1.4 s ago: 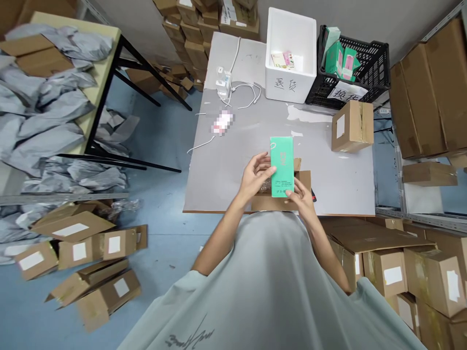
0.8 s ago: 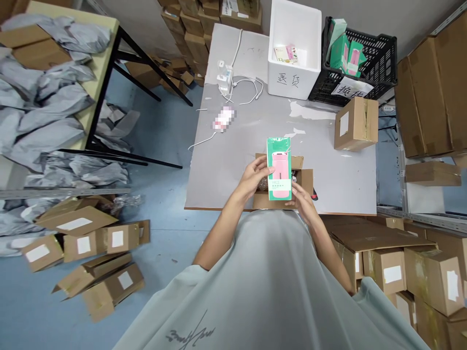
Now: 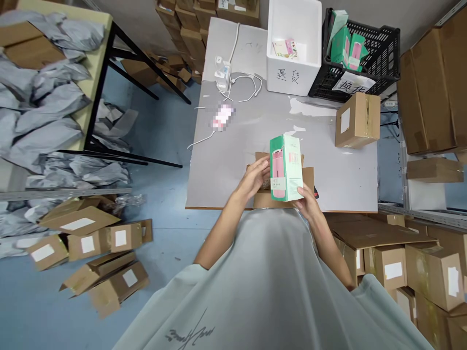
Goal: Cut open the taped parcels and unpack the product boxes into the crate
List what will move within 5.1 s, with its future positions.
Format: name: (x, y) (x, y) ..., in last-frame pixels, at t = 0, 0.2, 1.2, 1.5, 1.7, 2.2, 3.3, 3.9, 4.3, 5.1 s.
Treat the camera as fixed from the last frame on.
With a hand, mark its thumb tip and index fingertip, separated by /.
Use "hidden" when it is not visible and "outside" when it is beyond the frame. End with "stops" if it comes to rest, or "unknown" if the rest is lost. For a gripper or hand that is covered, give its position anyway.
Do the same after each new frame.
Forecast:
green and pink product box: (286, 168) (284, 173) (282, 167) (279, 167) (279, 164) (286, 164) (295, 172) (292, 170) (308, 170) (329, 144)
left hand: (270, 162)/(275, 160) (274, 167)/(278, 170) (272, 164)/(277, 165) (275, 164)/(275, 160) (279, 165)/(270, 155) (269, 157)/(270, 156) (288, 190)/(285, 161) (303, 149)/(295, 147) (306, 147)/(297, 156) (338, 152)/(325, 146)
right hand: (295, 185)/(285, 180) (295, 189)/(285, 190) (293, 188)/(289, 188) (292, 185)/(289, 177) (287, 184)/(296, 169) (295, 182)/(290, 178) (307, 174)/(311, 159) (302, 187)/(296, 175) (328, 170)/(315, 175) (343, 154)/(334, 148)

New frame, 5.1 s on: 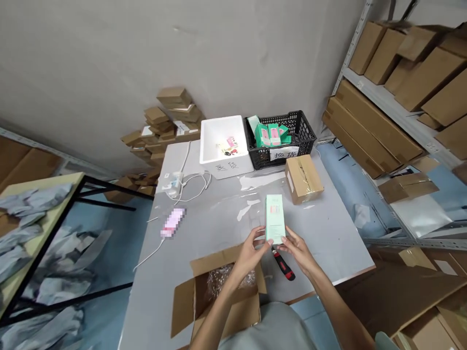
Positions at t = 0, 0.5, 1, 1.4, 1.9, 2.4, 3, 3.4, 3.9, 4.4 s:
green and pink product box: (275, 219) (272, 178) (256, 135) stops
open cardboard box with bubble wrap: (223, 292) (223, 292) (223, 292) (223, 292) (228, 288) outside hidden hidden hidden hidden
left hand: (272, 238)/(266, 228) (270, 198)/(263, 189) (250, 153)/(246, 147) (199, 259)/(195, 255) (187, 305)/(180, 306) outside unknown
right hand: (281, 237)/(279, 224) (281, 194)/(278, 184) (263, 147)/(264, 147) (274, 236)/(272, 236) (265, 280)/(264, 272) (211, 325)/(218, 308) unknown

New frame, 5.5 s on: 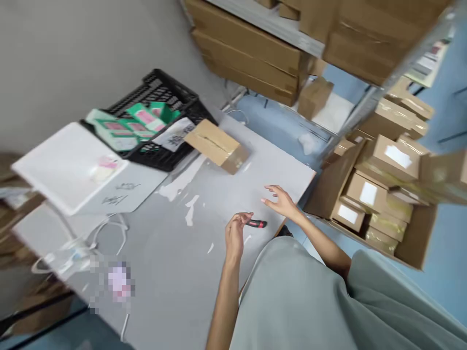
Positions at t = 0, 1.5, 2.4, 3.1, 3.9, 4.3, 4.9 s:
small taped cardboard parcel: (367, 193) (367, 193) (362, 190) (354, 201) (274, 192) stops
medium taped cardboard parcel: (447, 175) (447, 175) (447, 175) (447, 175) (447, 175) (447, 175) (466, 181)
left hand: (242, 217)/(245, 223) (431, 297)/(412, 298) (357, 192)/(347, 188) (340, 203)/(327, 195) (295, 170)/(287, 165) (383, 180)/(378, 172) (452, 194)/(441, 175)
right hand: (262, 201)/(262, 188) (439, 299)/(427, 280) (381, 205)/(377, 204) (403, 212)/(384, 196) (318, 198)/(313, 189) (432, 202)/(424, 199) outside

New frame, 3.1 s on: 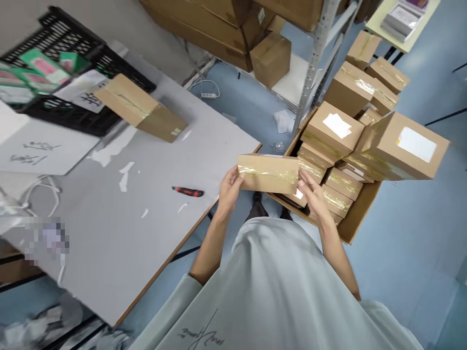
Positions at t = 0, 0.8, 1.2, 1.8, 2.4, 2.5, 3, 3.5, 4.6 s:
small taped cardboard parcel: (269, 173) (195, 164) stops
medium taped cardboard parcel: (407, 146) (407, 146) (407, 146) (398, 155) (252, 161) (215, 151) (59, 186) (163, 185) (163, 185)
left hand: (244, 174)/(240, 166) (213, 139)/(211, 134) (304, 151)/(305, 144) (370, 167)/(368, 148) (227, 161)/(221, 144) (184, 153)/(177, 139) outside/(6, 175) (145, 165)/(145, 162) (311, 138)/(311, 125)
right hand: (298, 182)/(297, 168) (220, 167)/(234, 160) (347, 175)/(352, 175) (408, 182)/(414, 174) (266, 181)/(277, 166) (228, 170)/(246, 150) (46, 215)/(107, 178) unknown

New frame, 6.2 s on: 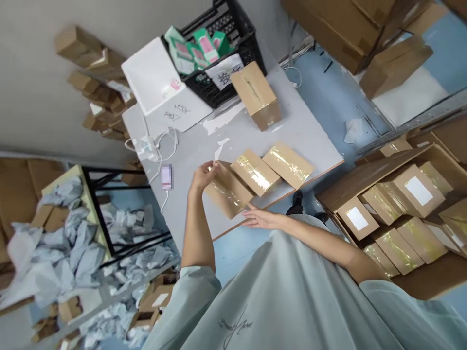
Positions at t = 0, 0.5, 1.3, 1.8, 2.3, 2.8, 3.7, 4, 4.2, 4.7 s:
large taped parcel with overlapping labels: (228, 190) (229, 183) (229, 183) (229, 183) (229, 183) (229, 183) (224, 185) (213, 176) (198, 156) (183, 140)
large taped parcel with white label: outside outside outside (466, 288) (207, 288) (165, 244) (200, 208) (189, 197) (169, 176) (155, 157)
left hand: (215, 165)/(214, 163) (369, 176)/(369, 166) (465, 234)/outside (443, 264)/(438, 229) outside (151, 211)/(158, 202) (218, 230)/(213, 211) (205, 219)/(201, 201) (185, 196)/(182, 179) (174, 179)/(169, 161)
right hand: (238, 214)/(243, 203) (418, 219)/(400, 205) outside outside (306, 331)/(320, 270) (188, 265)/(194, 252) (227, 206)/(235, 206) (214, 196)/(222, 198) (197, 174)/(204, 178) (188, 167)/(199, 162)

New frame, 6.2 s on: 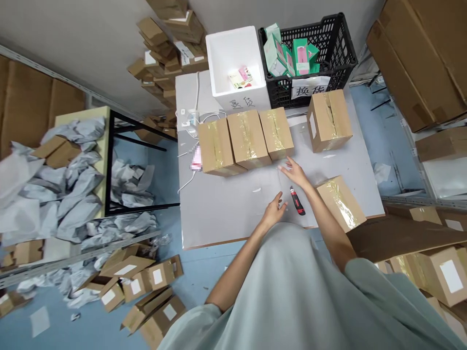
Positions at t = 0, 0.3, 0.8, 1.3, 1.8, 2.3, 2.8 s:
small taped cardboard parcel: (340, 202) (333, 198) (333, 195) (314, 186) (255, 212) (264, 209) (260, 211)
left hand: (286, 202)/(283, 191) (288, 203)/(287, 194) (294, 207)/(295, 199) (276, 210)/(277, 201) (242, 212)/(244, 208) (252, 231)/(245, 211) (241, 217)/(244, 211)
right hand: (277, 165)/(284, 157) (324, 211)/(346, 193) (324, 204)/(343, 190) (309, 200)/(327, 184) (268, 226)/(255, 206) (279, 221)/(293, 198) (272, 214)/(279, 204)

